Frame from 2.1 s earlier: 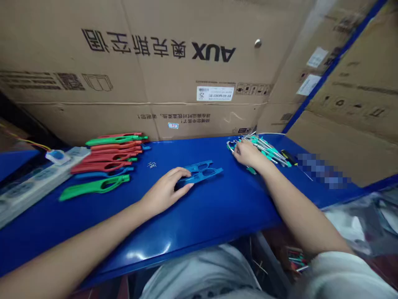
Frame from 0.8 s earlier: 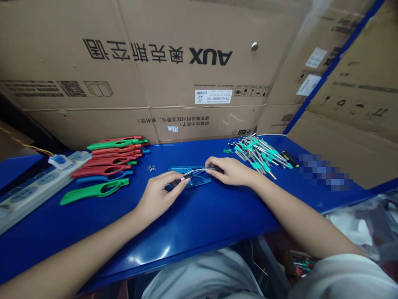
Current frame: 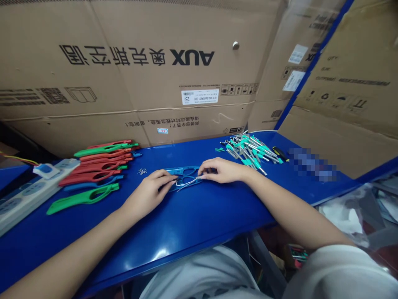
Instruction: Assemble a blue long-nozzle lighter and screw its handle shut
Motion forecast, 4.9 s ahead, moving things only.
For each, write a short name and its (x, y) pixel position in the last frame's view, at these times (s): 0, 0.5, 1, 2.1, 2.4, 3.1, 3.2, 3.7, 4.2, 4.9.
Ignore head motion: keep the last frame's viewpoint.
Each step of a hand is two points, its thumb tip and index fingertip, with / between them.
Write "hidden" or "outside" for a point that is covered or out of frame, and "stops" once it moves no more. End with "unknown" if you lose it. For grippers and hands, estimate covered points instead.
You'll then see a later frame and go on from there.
blue lighter handle half (base): (182, 183) (181, 184) (182, 184) (183, 189) (183, 190) (181, 192) stops
metal lighter nozzle with green tip and wires: (210, 175) (210, 176) (211, 175) (218, 184) (216, 183) (206, 186) (203, 186) hidden hidden hidden
left hand: (177, 182)/(181, 179) (175, 184)/(181, 182) (177, 186)/(183, 185) (180, 188)/(184, 187) (179, 189)/(184, 188) (177, 192)/(181, 189) (177, 193)/(180, 190) (176, 191)/(180, 192) (177, 195)/(178, 194) (180, 200)/(184, 185)
right hand: (202, 178)/(198, 178) (204, 178)/(202, 180) (204, 176)/(203, 180) (199, 192)/(209, 185) (199, 194)/(205, 183) (196, 194)/(197, 187) (194, 195)/(193, 189) (195, 197)/(196, 196) (192, 203)/(197, 198) (191, 188)/(192, 190)

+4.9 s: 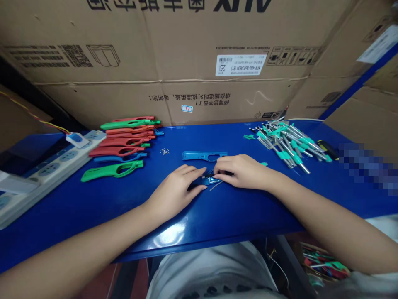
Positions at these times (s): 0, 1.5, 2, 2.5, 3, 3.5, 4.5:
metal lighter nozzle with green tip and wires: hidden (235, 179) (245, 175) (245, 175) (245, 175) (245, 175) hidden
small green lighter trigger: (249, 136) (249, 136) (249, 136) (251, 136) (235, 148) (239, 148) (214, 174)
left hand: (205, 186)/(209, 171) (196, 192)/(210, 189) (196, 187)/(210, 182) (202, 190)/(208, 182) (203, 186)/(210, 177) (203, 185)/(209, 172) (203, 187)/(207, 178)
right hand: (216, 176)/(216, 177) (229, 185)/(223, 187) (248, 140)/(246, 137) (246, 138)/(248, 139) (236, 147)/(240, 146) (244, 150)/(245, 152) (222, 175)/(222, 178)

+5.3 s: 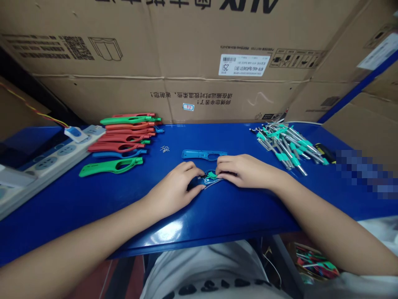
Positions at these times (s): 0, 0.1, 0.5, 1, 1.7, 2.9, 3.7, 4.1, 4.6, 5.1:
small silver piezo igniter: hidden hidden hidden hidden hidden hidden hidden hidden (258, 140) (217, 155)
left hand: (203, 186)/(206, 178) (203, 185)/(205, 177) (203, 186)/(205, 177) (204, 187)/(205, 178) (204, 187)/(206, 179) (209, 182)/(209, 182) (205, 178)/(207, 178) (206, 179)/(207, 178) (198, 188)/(208, 174) (209, 180)/(210, 162)
right hand: (219, 176)/(219, 179) (219, 176)/(220, 179) (217, 178)/(217, 181) (217, 178)/(219, 181) (217, 178)/(220, 181) (213, 183)/(208, 177) (216, 178)/(211, 175) (234, 144)/(224, 140) (259, 144)/(259, 144) (214, 163)/(216, 158)

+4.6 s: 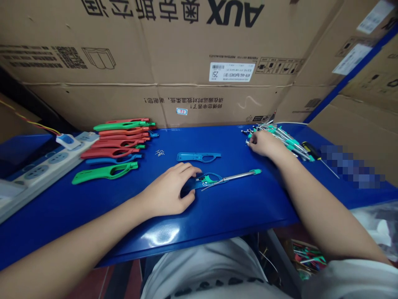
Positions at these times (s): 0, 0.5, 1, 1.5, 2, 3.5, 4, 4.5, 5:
small silver piezo igniter: (249, 141) (210, 156) (197, 161) (196, 165) (197, 165) (194, 169) (193, 170) (195, 170) (201, 167)
left hand: (193, 190)/(203, 176) (203, 181)/(204, 163) (197, 170)/(197, 165) (199, 173)/(194, 170) (199, 173)/(195, 169) (196, 173)/(196, 169) (196, 173)/(197, 170) (197, 173)/(197, 170) (200, 174)/(200, 168)
right hand: (250, 145)/(251, 145) (208, 164)/(210, 160) (207, 178)/(205, 167) (213, 185)/(209, 185) (214, 182)/(208, 184) (205, 166)/(207, 169) (205, 166)/(208, 168) (205, 165)/(208, 169) (205, 162)/(209, 168)

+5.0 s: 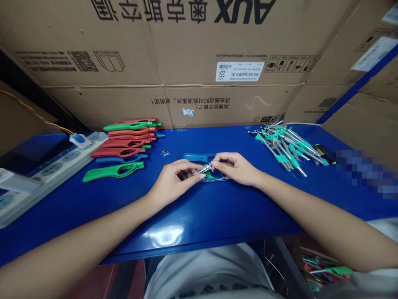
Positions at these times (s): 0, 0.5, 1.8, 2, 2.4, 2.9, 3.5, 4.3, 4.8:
small silver piezo igniter: (206, 169) (206, 171) (207, 173) (207, 171) (205, 171) (205, 169) (203, 170) (197, 172) (200, 173)

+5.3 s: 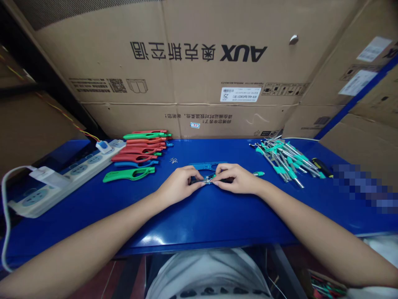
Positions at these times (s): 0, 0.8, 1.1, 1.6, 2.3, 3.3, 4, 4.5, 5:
left hand: (206, 183)/(204, 182) (204, 183)/(204, 183) (204, 182)/(203, 183) (205, 183)/(205, 183) (204, 182)/(206, 182) (208, 191)/(216, 183) (208, 189)/(214, 183) (208, 187)/(212, 180) (201, 175)/(208, 165)
right hand: (215, 184)/(210, 185) (216, 183)/(210, 184) (215, 183)/(211, 185) (217, 183)/(208, 183) (225, 177)/(221, 176) (223, 181)/(223, 183) (223, 180)/(223, 182) (223, 172)/(223, 171) (219, 164)/(219, 165)

